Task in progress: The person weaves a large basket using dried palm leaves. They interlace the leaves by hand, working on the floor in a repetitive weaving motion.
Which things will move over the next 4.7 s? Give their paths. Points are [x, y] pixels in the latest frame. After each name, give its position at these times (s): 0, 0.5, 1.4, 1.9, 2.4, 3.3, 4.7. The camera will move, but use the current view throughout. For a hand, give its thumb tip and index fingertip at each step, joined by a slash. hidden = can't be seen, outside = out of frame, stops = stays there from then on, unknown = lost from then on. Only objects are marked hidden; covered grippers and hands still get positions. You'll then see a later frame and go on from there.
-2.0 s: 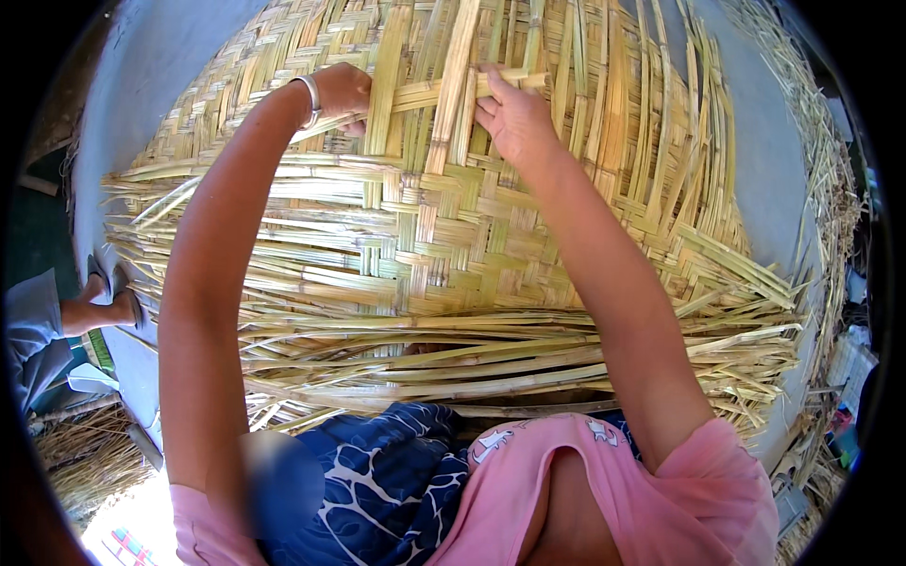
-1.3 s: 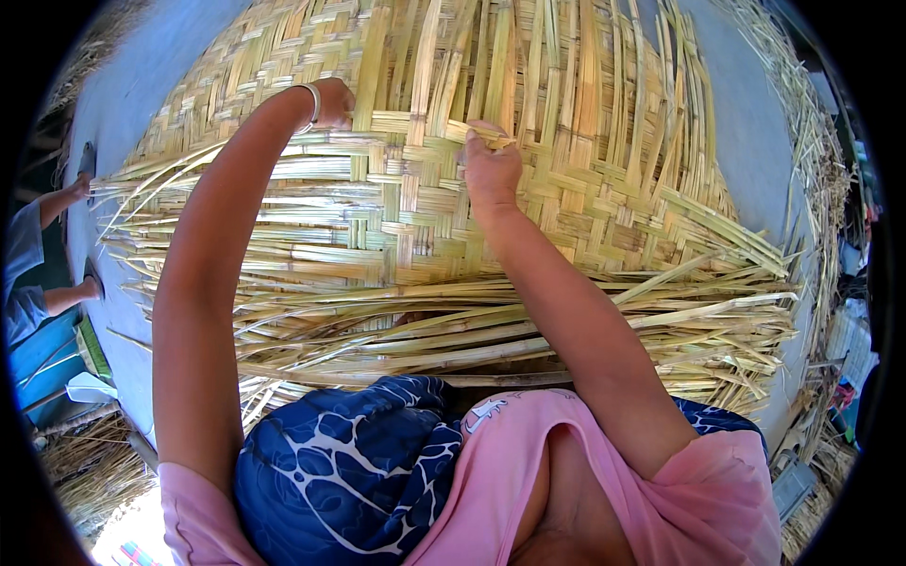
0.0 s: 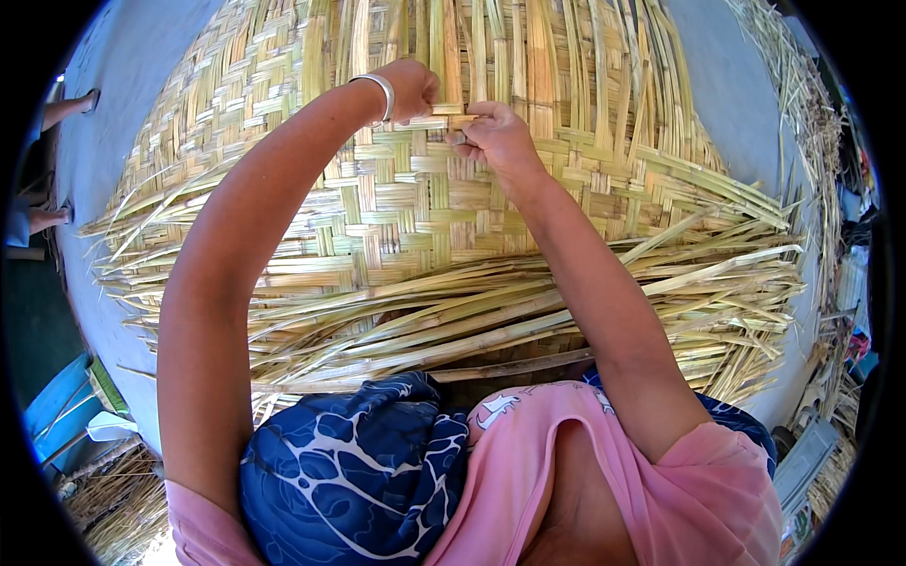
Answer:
pale yellow palm leaf strip: [418, 116] [420, 119] [387, 121] [391, 124] [344, 127] [344, 130] hidden
left hand: [429, 113]/[425, 108] [434, 126]/[428, 120] [423, 102]/[408, 101] [426, 121]/[425, 117] [414, 114]/[415, 91] [330, 126]/[308, 113] [500, 318]/[503, 293]
right hand: [461, 119]/[465, 107] [461, 124]/[455, 112] [436, 58]/[450, 60] [436, 69]/[441, 66] [463, 103]/[469, 89] [406, 177]/[409, 131] [673, 231]/[671, 223]

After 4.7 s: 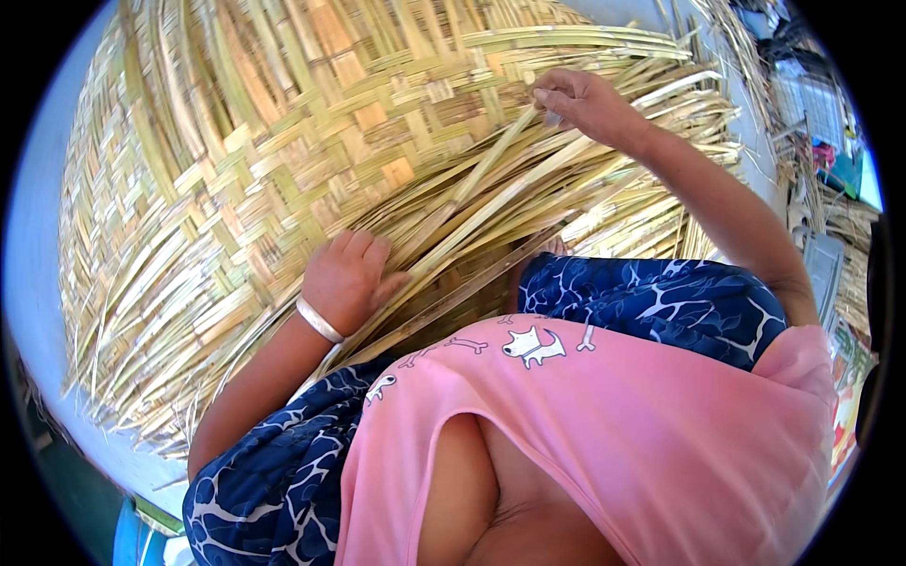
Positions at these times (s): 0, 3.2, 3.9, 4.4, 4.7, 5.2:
long yellow-green palm leaf strip: [484, 167] [248, 26] [184, 150] [369, 15] [267, 73] [239, 93]
left hand: [394, 272]/[384, 247] [96, 199]/[100, 194] [166, 170]/[175, 158] [168, 121]/[146, 137] [161, 113]/[167, 123] [117, 98]/[155, 82]

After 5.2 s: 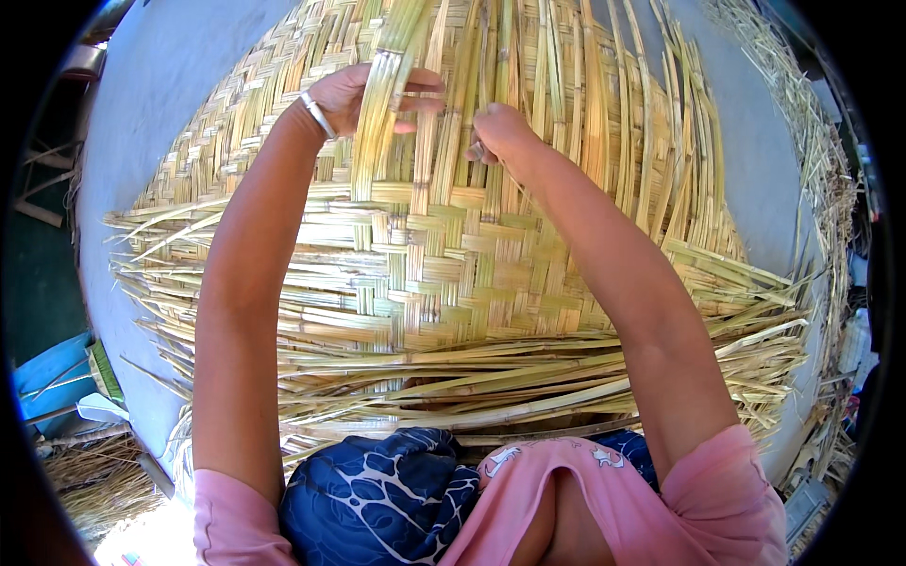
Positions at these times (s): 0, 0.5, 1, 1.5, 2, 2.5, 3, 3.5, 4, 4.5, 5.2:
long yellow-green palm leaf strip: [484, 150] [465, 121] [413, 112] [408, 152] [371, 166] [347, 172] [347, 166] [406, 159] [407, 160] [425, 162] [492, 187]
left hand: [399, 63]/[435, 81] [436, 68]/[445, 76] [304, 61]/[310, 63] [220, 158]/[224, 162] [196, 181]/[205, 184] [242, 152]/[248, 160] [237, 182]/[237, 178] [209, 158]/[188, 164] [330, 154]/[326, 153] [415, 155]/[371, 125] [401, 160]/[394, 107]
right hand: [475, 120]/[474, 125] [471, 127]/[464, 131] [476, 131]/[475, 135] [490, 158]/[496, 163] [488, 163]/[501, 162] [489, 160]/[501, 165] [483, 158]/[493, 164] [492, 160]/[502, 168] [494, 160]/[503, 162] [500, 161]/[498, 161] [509, 200]/[510, 203]

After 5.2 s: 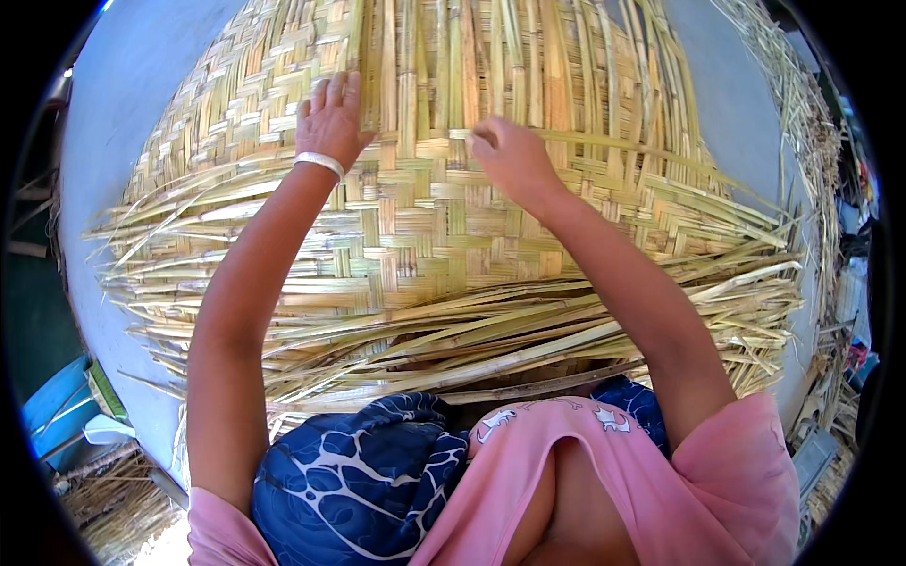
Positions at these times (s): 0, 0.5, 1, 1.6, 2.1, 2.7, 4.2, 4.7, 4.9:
long yellow-green palm leaf strip: [457, 134] [544, 132] [436, 73] [428, 70] [432, 71] [439, 124] [571, 147] [578, 135] [580, 132]
left hand: [366, 122]/[354, 71] [491, 139]/[478, 131] [461, 103]/[443, 93] [445, 94]/[441, 76] [444, 98]/[435, 95] [469, 80]/[474, 85] [482, 99]/[488, 105] [499, 104]/[500, 111] [498, 102]/[500, 111]
right hand: [476, 145]/[478, 149] [646, 118]/[637, 110] [557, 71]/[567, 62] [570, 69]/[557, 67] [566, 54]/[562, 55] [570, 49]/[553, 47] [603, 150]/[602, 156] [615, 137]/[614, 142] [611, 124]/[612, 128]

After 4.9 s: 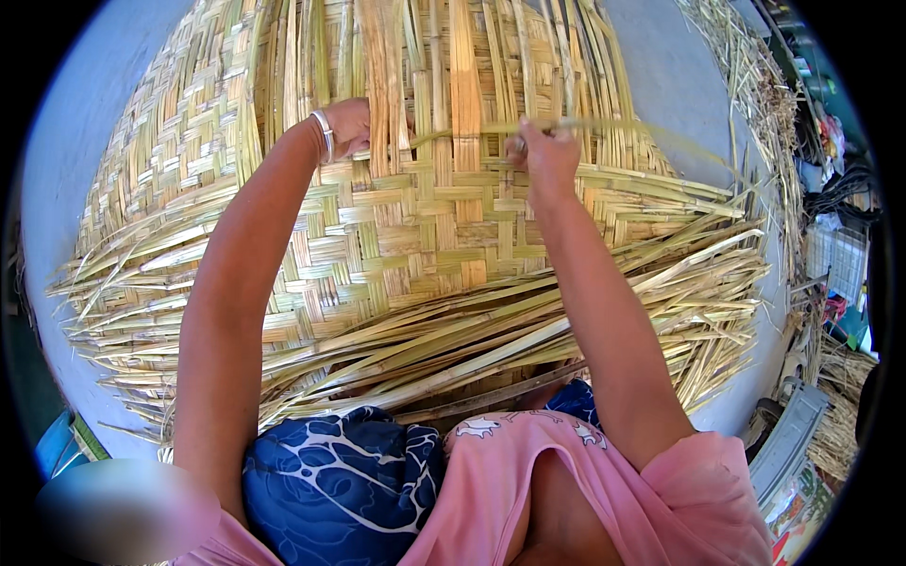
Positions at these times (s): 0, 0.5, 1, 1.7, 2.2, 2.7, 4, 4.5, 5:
long yellow-green palm leaf strip: [493, 130] [489, 146] [500, 147] [502, 152] [437, 161] stops
left hand: [402, 113]/[409, 120] [402, 121]/[406, 125] [390, 117]/[371, 88] [436, 186]/[425, 144] [431, 235]/[425, 189] [410, 250]/[374, 190] [400, 243]/[384, 185] [404, 240]/[386, 177] [401, 245]/[382, 184]
right hand: [525, 116]/[527, 121] [529, 137]/[528, 147] [531, 140]/[528, 149] [529, 145]/[526, 161] [467, 168]/[472, 188] [386, 167]/[400, 158] [395, 142]/[406, 141] [379, 73]/[398, 75] [378, 84]/[402, 83]

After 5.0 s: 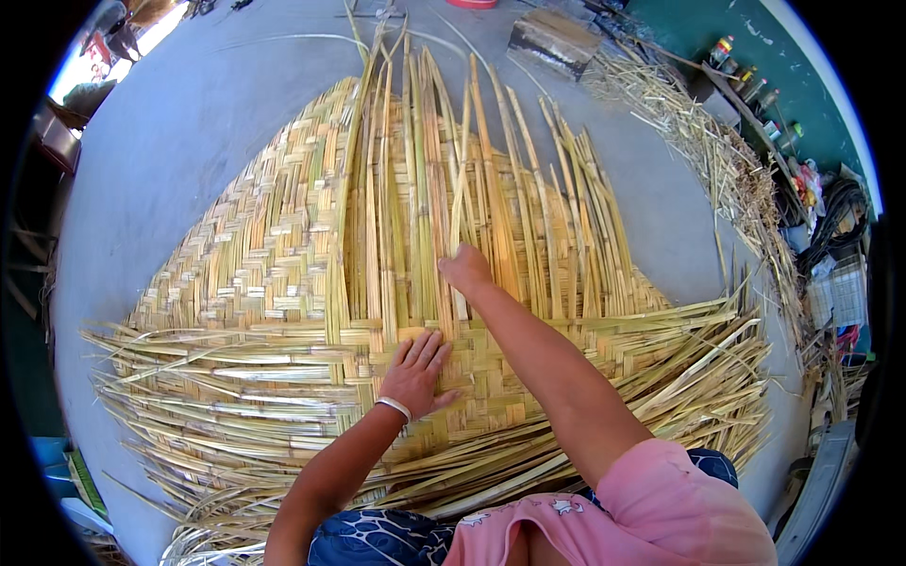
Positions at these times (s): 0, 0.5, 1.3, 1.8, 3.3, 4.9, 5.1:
long yellow-green palm leaf strip: [503, 324] [503, 324] [601, 316] [530, 275] [601, 308] [596, 314] [606, 310]
left hand: [458, 391]/[445, 343] [451, 388]/[446, 342] [538, 315]/[530, 305] [524, 293]/[517, 298] [526, 305]/[523, 299] [474, 360]/[486, 319] [476, 359]/[487, 315]
right hand: [441, 259]/[457, 258] [571, 349]/[568, 346] [628, 301]/[612, 297] [552, 270]/[553, 255] [620, 302]/[615, 292] [622, 314]/[618, 311] [643, 300]/[638, 300]

